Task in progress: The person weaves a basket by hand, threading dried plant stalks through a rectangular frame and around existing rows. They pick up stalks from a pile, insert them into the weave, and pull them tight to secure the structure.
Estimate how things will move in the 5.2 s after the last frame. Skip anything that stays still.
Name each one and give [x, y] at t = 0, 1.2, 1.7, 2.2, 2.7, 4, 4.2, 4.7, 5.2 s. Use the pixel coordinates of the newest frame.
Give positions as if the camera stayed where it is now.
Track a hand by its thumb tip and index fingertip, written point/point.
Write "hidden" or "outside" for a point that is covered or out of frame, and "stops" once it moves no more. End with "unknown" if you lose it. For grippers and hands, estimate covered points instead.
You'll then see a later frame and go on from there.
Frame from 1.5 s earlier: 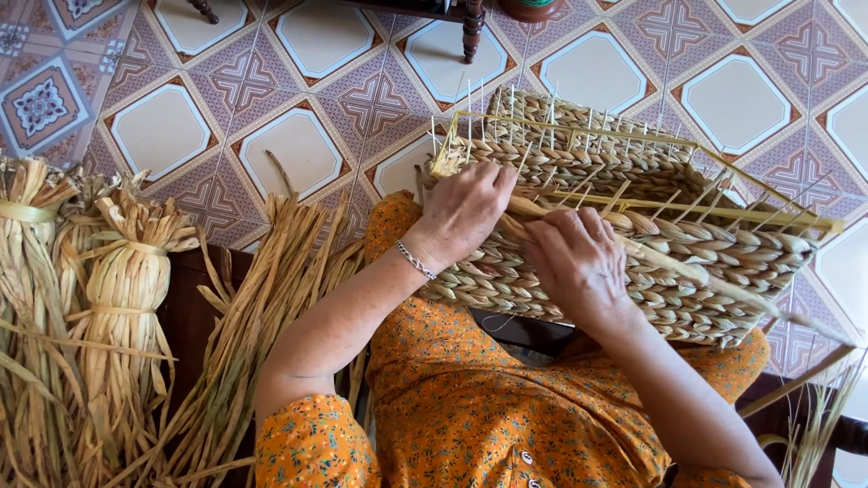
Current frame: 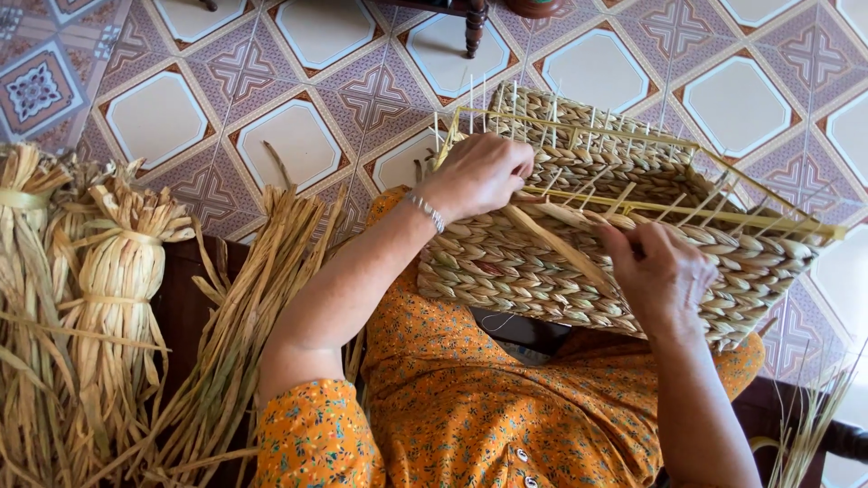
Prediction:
rectangular woven basket: [613, 225] [576, 221] [576, 221] [586, 218] [604, 222] [602, 224] [599, 222] stops
brown dried stalk: hidden [258, 234] [547, 290] [821, 381] [730, 232] [734, 256] [745, 243] [711, 274] [597, 272]
pale dried stalk: [576, 220] [561, 252] [561, 252] [608, 280] [650, 313] [661, 333] [671, 329] [560, 214] [562, 205]
left hand: [518, 169]/[518, 171] [271, 244]/[269, 242] [467, 309]/[471, 291] [485, 190]/[489, 165] [489, 212]/[489, 203] [498, 168]/[519, 148] [513, 178]/[530, 163] [513, 222]/[538, 187] [533, 216]/[529, 192]
right hand: [602, 232]/[627, 252] [606, 242]/[617, 247] [624, 267]/[589, 263] [845, 288]/[862, 277] [526, 201]/[541, 195] [539, 241]/[559, 216] [550, 256]/[567, 234] [571, 202]/[577, 202] [577, 209]/[590, 203]

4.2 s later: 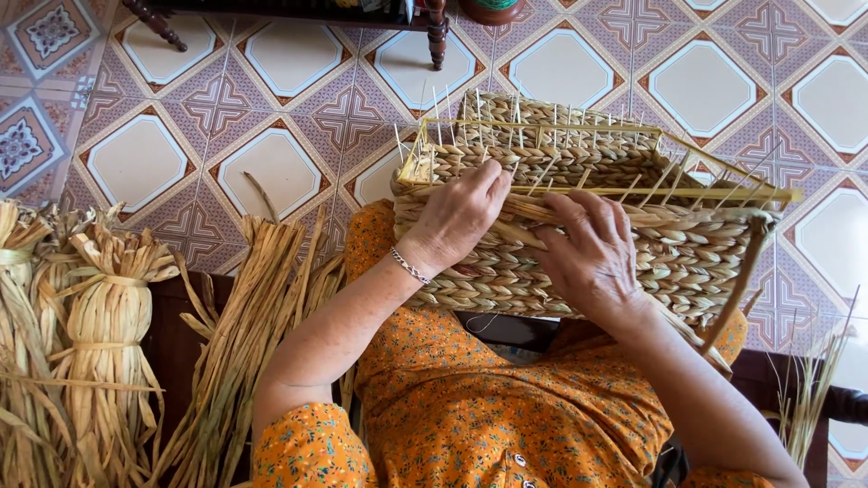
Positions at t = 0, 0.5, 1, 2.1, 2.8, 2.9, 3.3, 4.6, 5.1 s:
rectangular woven basket: [580, 214] [579, 214] [577, 215] [564, 205] [568, 211] [568, 207] [567, 209] [564, 208] [559, 208]
brown dried stalk: [719, 220] [689, 254] [580, 263] [605, 225] [543, 241] [569, 193] [549, 240] [550, 207] [564, 223]
pale dried stalk: [658, 312] [538, 210] [540, 201] [604, 284] [679, 235] [600, 266] [675, 232] [693, 258] [707, 282]
left hand: [491, 179]/[505, 163] [494, 222]/[515, 186] [514, 215]/[507, 191] [508, 180]/[513, 169] [511, 240]/[522, 213] [530, 231]/[511, 205] [509, 225]/[496, 226] [505, 209]/[540, 191] [527, 206]/[533, 196]
right hand: [533, 252]/[547, 229] [546, 197]/[551, 196] [554, 203]/[566, 196] [680, 227]/[708, 223] [551, 205]/[559, 196] [558, 199]/[566, 184] [529, 207]/[561, 196] [551, 205]/[562, 196] [557, 198]/[580, 188]

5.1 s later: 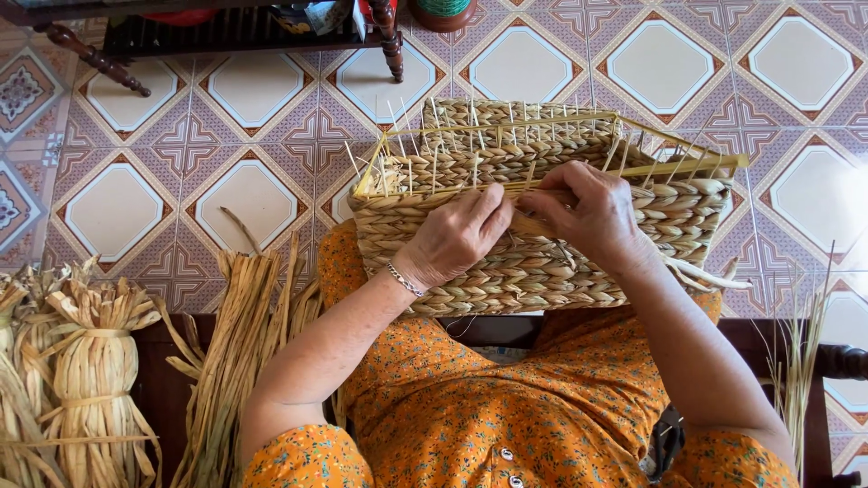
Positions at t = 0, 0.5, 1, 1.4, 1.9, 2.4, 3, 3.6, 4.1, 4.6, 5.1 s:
brown dried stalk: [536, 224] [538, 210] [612, 215] [605, 223] [538, 230] [541, 230] [554, 207] [658, 244] [544, 154] [533, 178] [561, 132]
pale dried stalk: [678, 267] [644, 266] [604, 262] [611, 265] [658, 206] [657, 222] [553, 238] [640, 207] [637, 232] [635, 250] [643, 263]
left hand: [499, 211]/[503, 200] [493, 192]/[485, 201] [494, 177]/[493, 176] [488, 194]/[508, 186] [511, 243]/[512, 215] [509, 220]/[499, 214] [515, 181]/[507, 168] [514, 191]/[505, 180] [512, 207]/[507, 201] [509, 211]/[508, 207] [492, 207]/[505, 201]
right hand: [525, 200]/[546, 188] [526, 208]/[550, 217] [686, 228]/[718, 215] [540, 243]/[537, 236] [538, 192]/[542, 192] [522, 192]/[556, 186] [551, 221]/[569, 199] [795, 279]/[807, 270] [528, 231]/[520, 212] [524, 239]/[515, 217] [519, 245]/[515, 216]

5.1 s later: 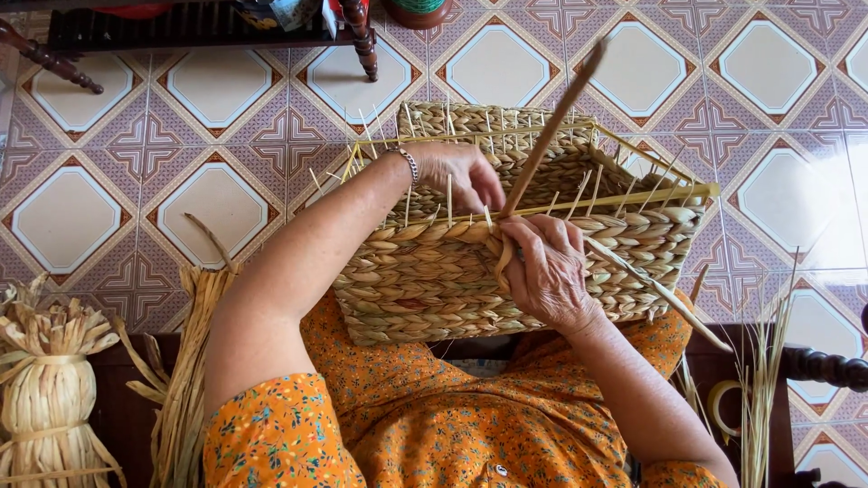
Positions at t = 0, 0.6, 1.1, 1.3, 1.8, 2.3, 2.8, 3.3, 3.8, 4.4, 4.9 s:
rectangular woven basket: [513, 226] [510, 226] [507, 226] [506, 225] [508, 224] [501, 225] [488, 228] [482, 223] [496, 222] [492, 216] [501, 221]
brown dried stalk: [549, 136] [540, 237] [440, 189] [439, 198] [541, 158] [593, 163] [590, 175] [565, 176] [526, 186] [539, 200] [647, 219]
pale dried stalk: [631, 268] [634, 265] [637, 264] [635, 260] [634, 251] [646, 251] [655, 245] [664, 248] [670, 244] [544, 224] [587, 247]
left hand: [480, 210]/[493, 204] [489, 202]/[484, 204] [379, 141]/[372, 131] [404, 141]/[386, 137] [515, 199]/[505, 191] [536, 195]/[535, 184] [526, 211]/[531, 201] [512, 188]/[511, 189] [502, 206]/[513, 184] [464, 200]/[446, 160] [469, 207]/[441, 182]
right hand: [508, 250]/[505, 221] [521, 243]/[523, 224] [499, 261]/[511, 224] [495, 244]/[503, 221] [505, 232]/[511, 219] [509, 254]/[498, 248] [552, 248]/[552, 233] [558, 242]/[562, 223] [541, 194]/[545, 169] [572, 193]/[578, 211] [662, 270]/[648, 265]

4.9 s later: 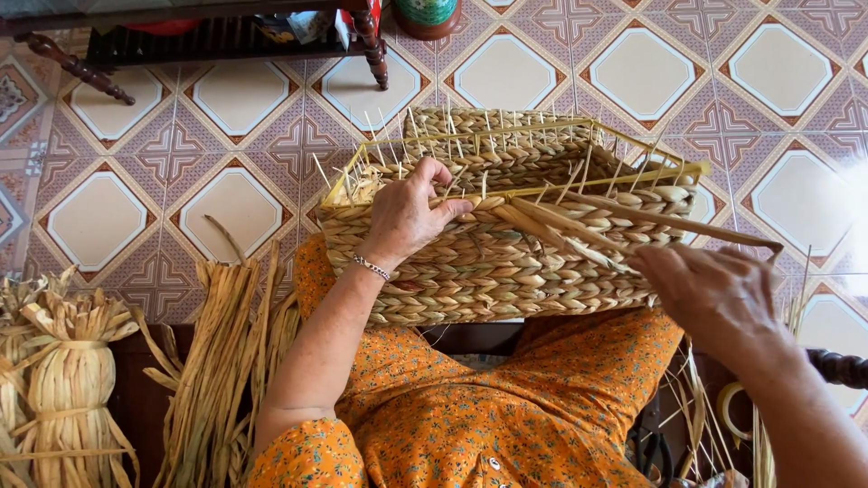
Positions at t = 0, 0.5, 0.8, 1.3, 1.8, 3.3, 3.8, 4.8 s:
rectangular woven basket: [505, 220] [494, 216] [503, 210] [502, 223] [482, 214] [480, 217] stops
brown dried stalk: [651, 217] [668, 207] [614, 208] [616, 237] [603, 236] hidden hidden hidden
left hand: [473, 206]/[445, 181] [446, 201]/[427, 160] [349, 240]/[305, 220] [324, 205]/[337, 202] [424, 219]/[419, 202] [505, 206]/[503, 212] [513, 192]/[523, 181] [517, 217]/[507, 223]
right hand: [667, 268]/[652, 263] [770, 234]/[785, 236] [674, 235]/[699, 189] [700, 248]/[682, 239] [643, 280]/[696, 224] [533, 217]/[557, 215] [561, 255]/[569, 244] [547, 206]/[580, 214]

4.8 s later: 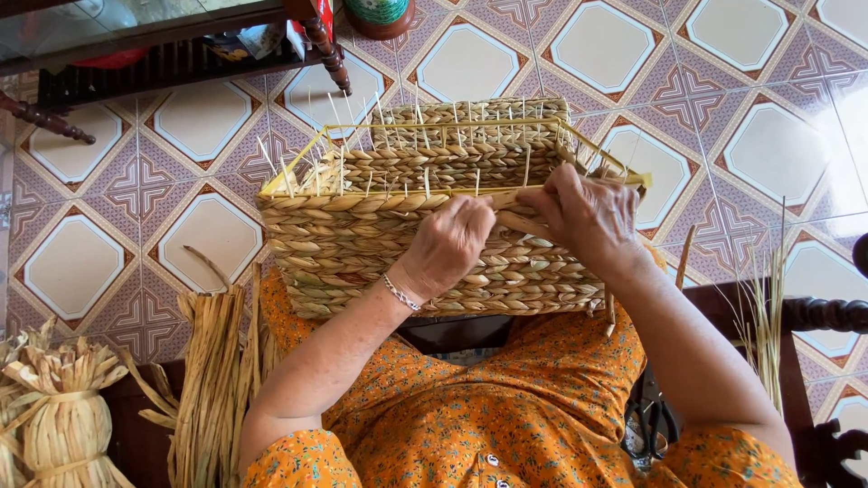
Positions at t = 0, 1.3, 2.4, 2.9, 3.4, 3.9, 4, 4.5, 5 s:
rectangular woven basket: [450, 213] [447, 214] [442, 214] [440, 215] [437, 215] [430, 212] stops
left hand: [493, 212]/[484, 218] [509, 234]/[530, 198] [526, 168]/[530, 137] [518, 192]/[539, 178] [548, 203]/[534, 195] [530, 178]/[524, 183] [530, 173]/[527, 162] [541, 181]/[537, 188] [525, 204]/[557, 173]
right hand: [524, 197]/[557, 201] [543, 200]/[553, 187] [588, 221]/[591, 226] [579, 232]/[587, 222] [573, 195]/[591, 186] [568, 210]/[598, 215] [595, 215]/[609, 221] [611, 249]/[634, 228] [581, 246]/[593, 232]

